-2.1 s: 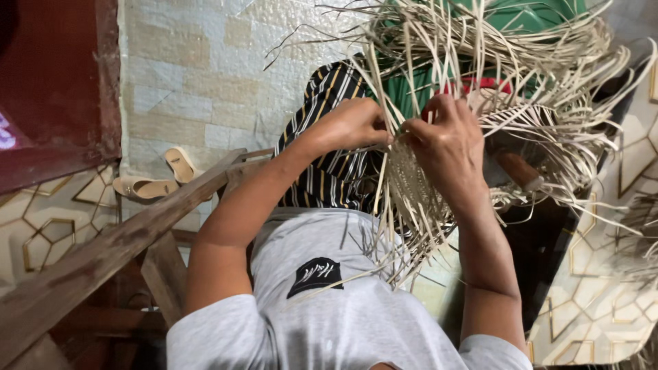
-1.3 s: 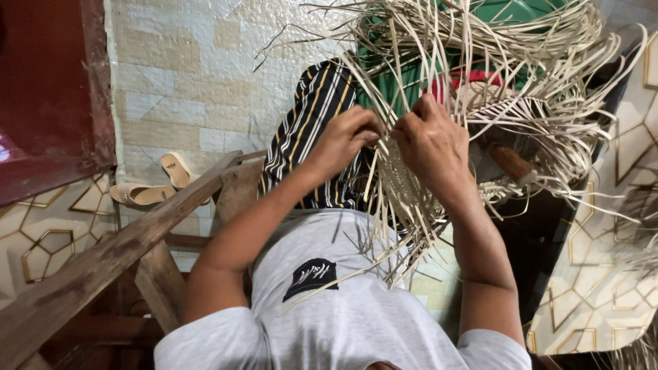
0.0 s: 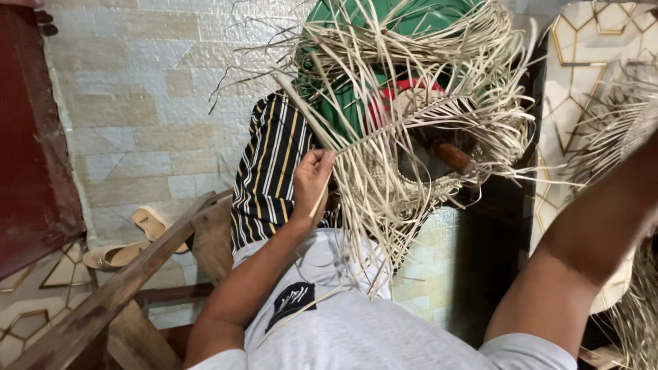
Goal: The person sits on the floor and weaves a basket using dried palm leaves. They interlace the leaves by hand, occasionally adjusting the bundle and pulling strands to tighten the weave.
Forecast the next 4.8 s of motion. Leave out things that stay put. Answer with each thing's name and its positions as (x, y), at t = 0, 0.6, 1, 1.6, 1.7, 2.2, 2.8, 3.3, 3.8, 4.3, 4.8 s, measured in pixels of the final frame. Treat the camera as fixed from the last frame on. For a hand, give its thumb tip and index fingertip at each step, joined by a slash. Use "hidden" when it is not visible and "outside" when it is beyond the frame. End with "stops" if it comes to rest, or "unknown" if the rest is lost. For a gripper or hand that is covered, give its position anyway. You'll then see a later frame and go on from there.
left hand: (329, 152)/(330, 155) (329, 154)/(330, 157) (328, 155)/(329, 157) (331, 157)/(332, 157) (331, 157)/(332, 156) (329, 164)/(329, 160) (333, 163)/(335, 156) (336, 169)/(335, 160) (338, 159)/(338, 157) (341, 162)/(341, 159) (342, 161)/(346, 156)
right hand: (598, 68)/(603, 73) (387, 144)/(391, 132) (388, 145)/(399, 131) (366, 155)/(354, 141) (349, 165)/(340, 162) (333, 153)/(333, 157) (339, 174)/(333, 170) (349, 163)/(346, 157) (347, 175)/(340, 172) (350, 154)/(345, 151) (351, 151)/(348, 149)

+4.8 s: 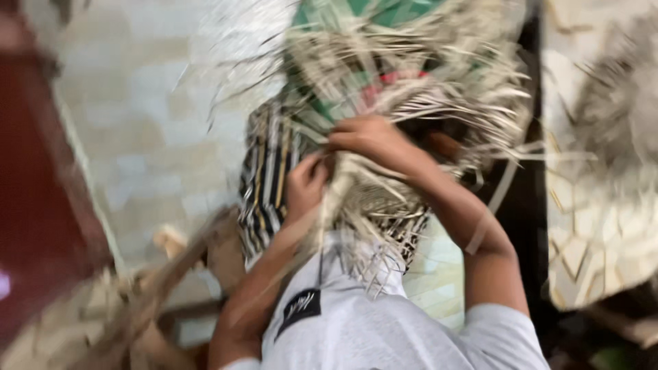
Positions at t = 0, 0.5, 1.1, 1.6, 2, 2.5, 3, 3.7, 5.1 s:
left hand: (329, 160)/(333, 154) (324, 153)/(325, 155) (333, 150)/(327, 152) (339, 157)/(338, 152) (334, 149)/(334, 142) (342, 149)/(344, 145) (346, 139)/(342, 138) (347, 135)/(344, 135) (353, 130)/(353, 122)
right hand: (335, 149)/(331, 148) (343, 156)/(350, 162) (332, 153)/(338, 135) (346, 134)/(337, 137) (353, 146)/(348, 142) (350, 137)/(341, 136) (378, 154)/(360, 148) (353, 136)/(354, 134) (356, 110)/(351, 108)

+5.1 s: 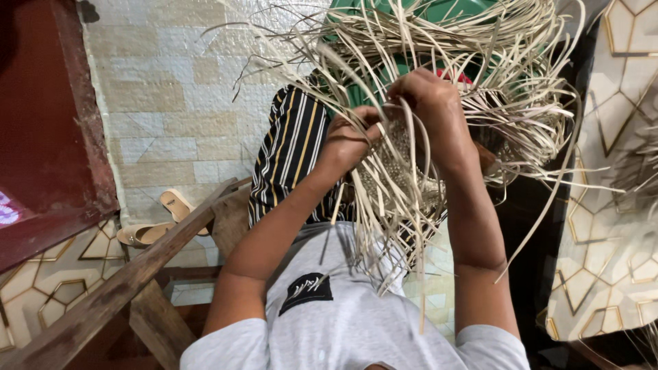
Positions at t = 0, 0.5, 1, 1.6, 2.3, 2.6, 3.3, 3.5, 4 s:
left hand: (389, 127)/(390, 118) (394, 120)/(388, 125) (394, 119)/(398, 114) (386, 134)/(395, 134) (390, 129)/(390, 129) (393, 125)/(391, 124) (382, 118)/(383, 125) (354, 67)/(356, 88) (371, 147)/(362, 128)
right hand: (397, 108)/(393, 104) (399, 137)/(394, 139) (390, 116)/(400, 113) (397, 102)/(396, 106) (407, 143)/(411, 153) (396, 168)/(402, 121) (404, 160)/(397, 153) (393, 213)/(379, 215) (439, 309)/(401, 267)

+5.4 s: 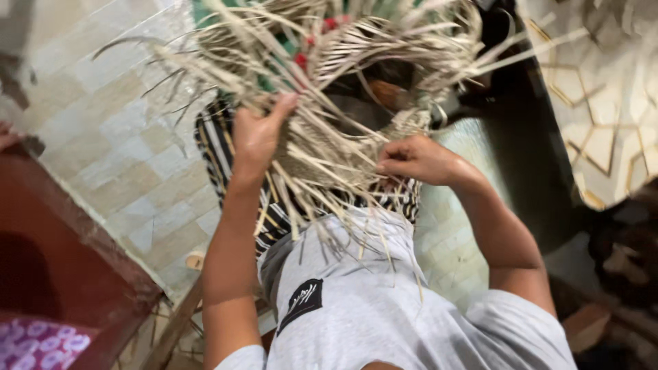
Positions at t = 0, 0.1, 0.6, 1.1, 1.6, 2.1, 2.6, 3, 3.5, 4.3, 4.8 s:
short dried palm strip: (360, 161) (384, 167) (439, 173) (475, 142) (456, 154) (447, 177) (466, 175) (449, 162) (431, 178) (461, 191) (434, 207)
left hand: (299, 93)/(288, 99) (298, 92)/(285, 97) (292, 89)/(283, 96) (272, 103)/(270, 130) (180, 159)/(171, 163) (437, 190)/(451, 180) (427, 196)/(425, 197) (420, 174)/(414, 183) (429, 182)/(427, 179) (435, 188)/(436, 202) (429, 223)/(434, 228)
right hand: (380, 168)/(379, 171) (401, 174)/(400, 179) (455, 183)/(453, 189) (468, 166)/(465, 166) (472, 187)/(467, 193) (450, 192)/(449, 194) (529, 148)/(525, 146) (602, 120)/(602, 120) (440, 177)/(435, 172) (462, 186)/(452, 188) (450, 124)/(445, 114)

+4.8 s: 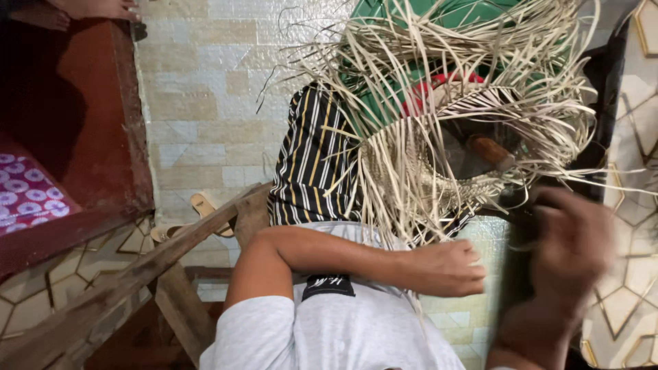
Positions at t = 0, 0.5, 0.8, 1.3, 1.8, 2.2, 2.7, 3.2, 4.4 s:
left hand: (470, 280)/(473, 287) (265, 156)/(279, 174) (359, 143)/(363, 144) (368, 143)/(367, 149) (361, 154)/(355, 155) (380, 165)/(383, 154) (271, 180)/(289, 168) (251, 257)/(255, 252) (264, 180)/(265, 177)
right hand: (552, 206)/(555, 195) (373, 112)/(364, 122) (355, 177)/(347, 173) (364, 193)/(359, 194) (401, 183)/(388, 169) (392, 165)/(398, 169) (398, 76)/(397, 78) (328, 190)/(313, 188) (344, 230)/(339, 220)

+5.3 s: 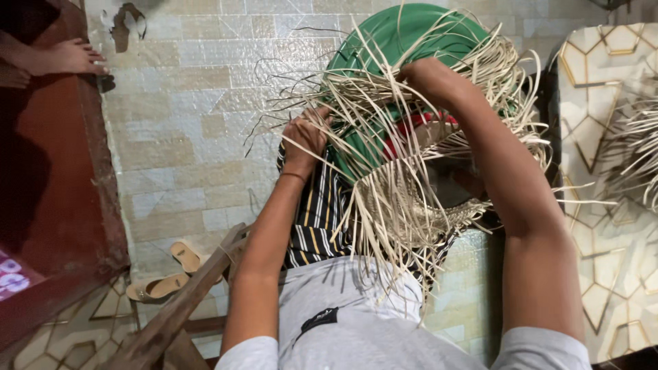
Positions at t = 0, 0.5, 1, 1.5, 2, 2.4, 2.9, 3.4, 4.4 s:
long dried palm strip: hidden hidden (311, 143) (112, 180) (353, 220) (409, 227) (299, 209) (331, 149) (436, 177)
left hand: (329, 118)/(328, 109) (333, 122)/(333, 121) (330, 132)/(328, 129) (32, 221)/(45, 214) (350, 235)/(353, 232) (397, 234)/(409, 228) (178, 224)/(204, 205) outside (340, 139)/(338, 135)
right hand: (402, 83)/(396, 84) (396, 111)/(388, 83) (392, 90)/(402, 101) (406, 91)/(403, 99) (367, 222)/(353, 176) (419, 248)/(400, 229) (446, 212)/(439, 217) (631, 203)/(628, 214) (521, 215)/(516, 216)

